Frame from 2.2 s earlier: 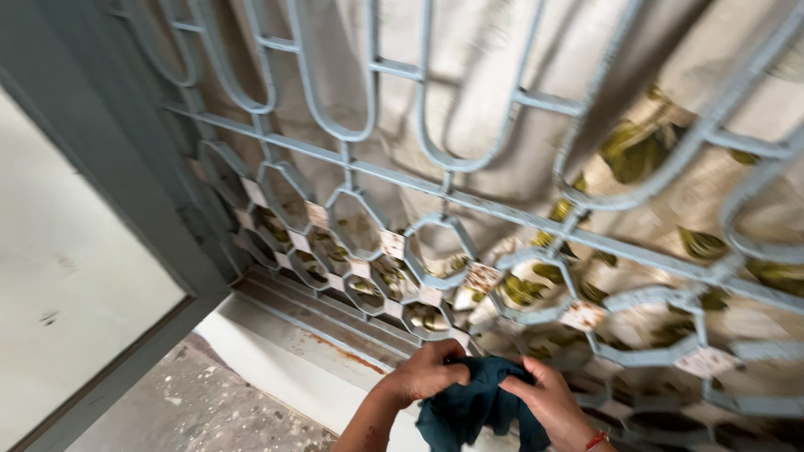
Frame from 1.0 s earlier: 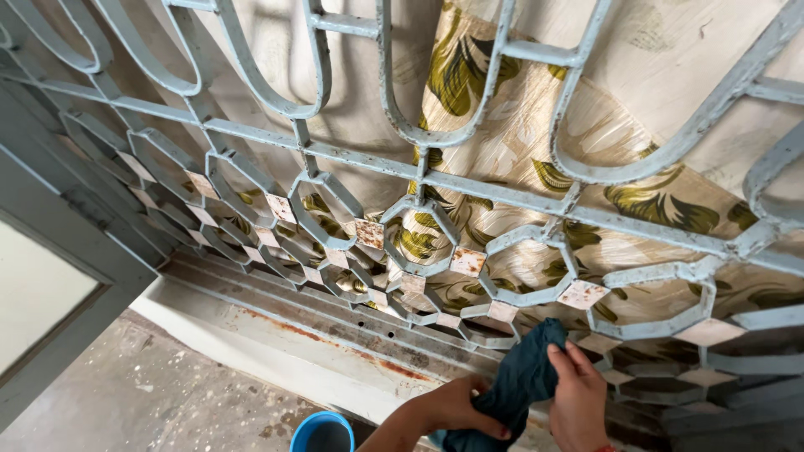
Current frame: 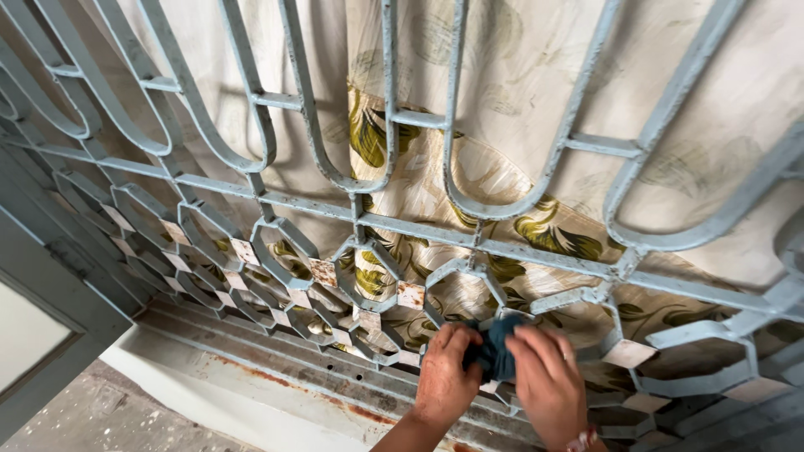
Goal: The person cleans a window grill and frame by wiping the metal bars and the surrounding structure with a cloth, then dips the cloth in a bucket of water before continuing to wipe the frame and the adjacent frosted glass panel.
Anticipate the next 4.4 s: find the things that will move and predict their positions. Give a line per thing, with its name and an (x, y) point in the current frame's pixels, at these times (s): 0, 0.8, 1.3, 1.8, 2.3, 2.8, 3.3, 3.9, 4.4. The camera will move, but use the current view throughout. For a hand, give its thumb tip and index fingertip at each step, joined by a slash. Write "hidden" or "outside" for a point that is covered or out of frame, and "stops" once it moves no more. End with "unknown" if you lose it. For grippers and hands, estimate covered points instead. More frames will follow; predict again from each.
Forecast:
dark teal cloth: (496, 348) (536, 332) (529, 341) (501, 328) (519, 311) (539, 322) (497, 307) (509, 303) (548, 322)
left hand: (470, 366)/(475, 342) (512, 353)/(519, 330) (499, 361)/(507, 337) (470, 343)/(467, 318) (498, 321)/(503, 298) (503, 335)/(506, 304) (469, 311)/(462, 288) (473, 304)/(472, 261) (520, 342)/(535, 294)
right hand: (519, 354)/(513, 337) (567, 324)/(565, 288) (561, 325)/(561, 292) (524, 297)/(519, 277) (558, 315)/(546, 288) (577, 287)/(565, 253) (525, 282)/(509, 262) (554, 290)/(541, 268) (608, 307)/(598, 283)

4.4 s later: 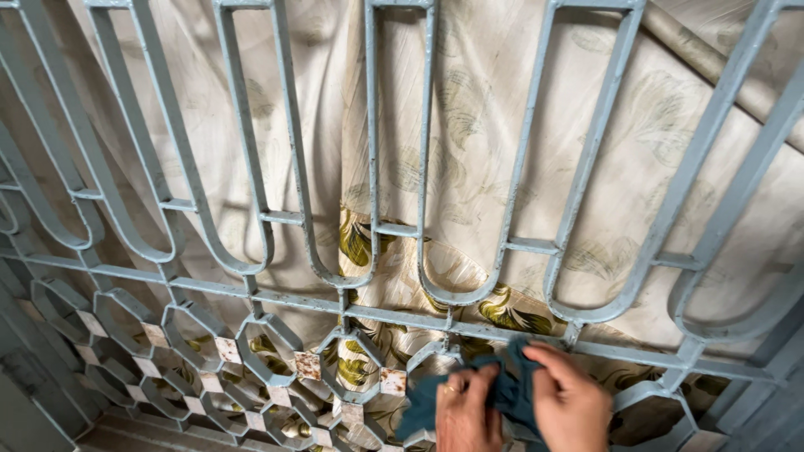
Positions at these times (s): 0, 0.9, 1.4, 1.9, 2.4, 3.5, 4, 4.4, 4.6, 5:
dark teal cloth: (505, 387) outside outside outside outside outside outside outside outside outside
left hand: (485, 409)/(492, 363) outside outside outside outside (365, 448)/(364, 422) outside outside outside outside
right hand: (548, 368)/(537, 348) outside outside outside outside/(584, 432) outside/(420, 408) outside outside outside outside

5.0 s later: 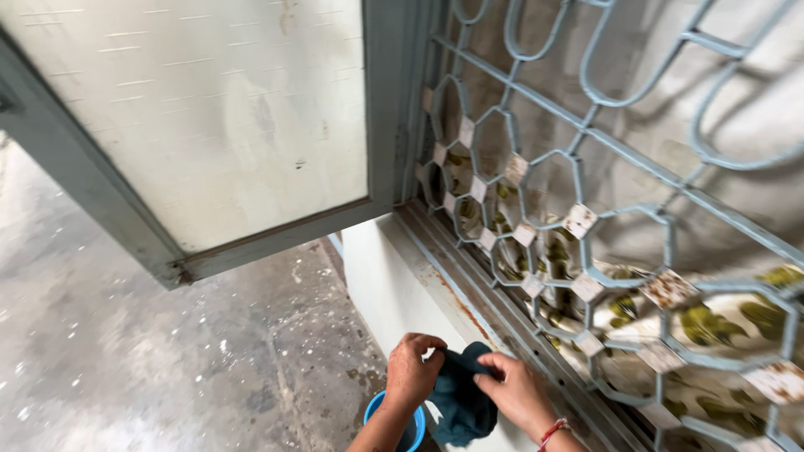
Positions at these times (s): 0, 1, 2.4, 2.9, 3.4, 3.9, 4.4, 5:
dark teal cloth: (462, 394) (429, 361) (409, 379) hidden hidden hidden hidden hidden
left hand: (439, 354)/(443, 346) (426, 352)/(432, 348) (444, 355)/(448, 337) (538, 262)/(553, 226) (600, 179)/(636, 128) (611, 181)/(645, 134) (611, 202)/(645, 138) (741, 205)/(791, 152)
right hand: (478, 376)/(480, 362) (472, 370)/(471, 357) (488, 357)/(487, 344) (566, 252)/(562, 225) (633, 191)/(636, 176) (634, 195)/(634, 192) (639, 193)/(638, 188) outside

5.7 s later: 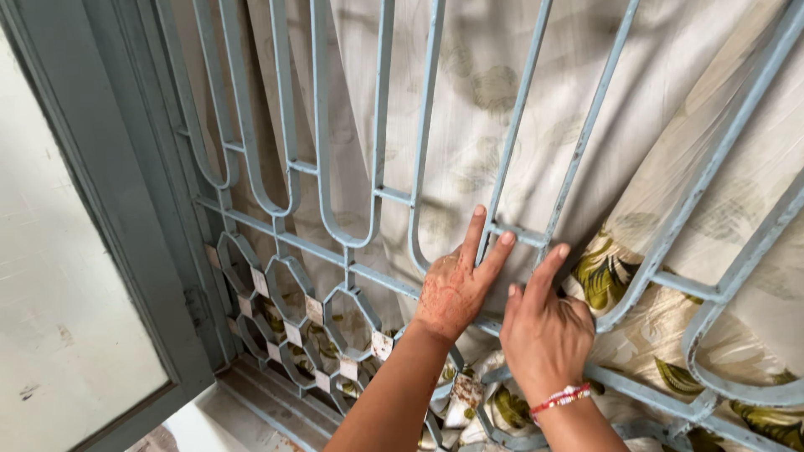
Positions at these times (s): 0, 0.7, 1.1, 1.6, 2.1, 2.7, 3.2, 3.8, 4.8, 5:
left hand: (483, 269)/(509, 233) (477, 269)/(505, 225) (480, 271)/(506, 231) (482, 277)/(506, 237) (471, 265)/(492, 229) (474, 284)/(483, 238) (467, 312)/(460, 275) (415, 368)/(405, 340) (361, 367)/(358, 359) (360, 369)/(356, 360)
right hand: (516, 289)/(564, 245) (512, 287)/(560, 238) (513, 287)/(560, 242) (510, 286)/(558, 244) (509, 280)/(547, 242) (509, 288)/(543, 253) (494, 313)/(524, 286) (488, 316)/(526, 296) (392, 373)/(411, 381) (389, 375)/(409, 382)

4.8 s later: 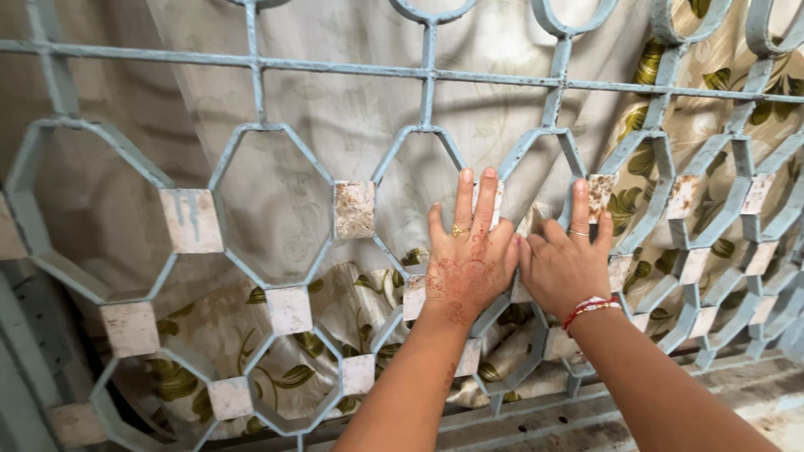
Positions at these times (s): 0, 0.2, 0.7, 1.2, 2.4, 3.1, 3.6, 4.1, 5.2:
left hand: (515, 234)/(498, 231) (514, 238)/(497, 235) (515, 243)/(499, 239) (522, 237)/(506, 234) outside unknown
right hand: (521, 244)/(534, 246) (520, 247)/(532, 250) (521, 246)/(533, 249) (525, 238)/(537, 244) outside outside unknown

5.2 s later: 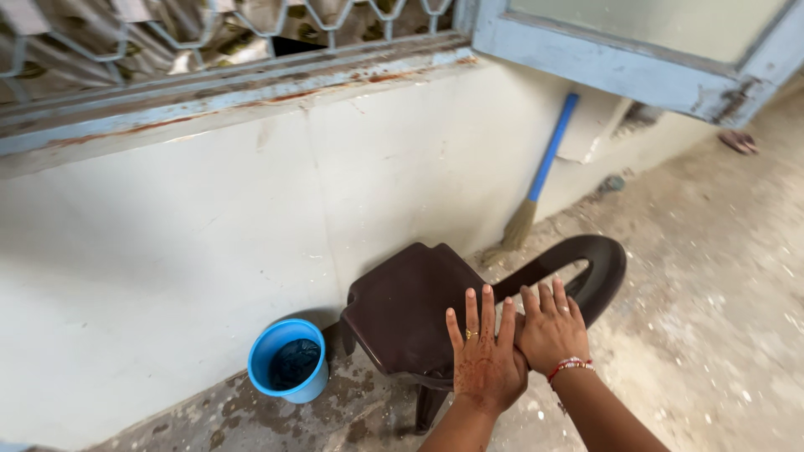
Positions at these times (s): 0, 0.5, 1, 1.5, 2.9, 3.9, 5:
dark brown plastic chair: (442, 316) (465, 317) (503, 321) (476, 305) (465, 300) (462, 296) (508, 297)
left hand: (511, 345)/(506, 300) (514, 368)/(515, 317) (504, 354)/(500, 306) (504, 344)/(505, 297) (496, 346)/(504, 304) (499, 347)/(506, 304) (564, 351)/(564, 357)
right hand: (518, 312)/(527, 285) (523, 336)/(539, 355) (527, 335)/(537, 355) (520, 330)/(531, 334) (518, 336)/(537, 339) (522, 333)/(539, 338) (604, 326)/(614, 341)

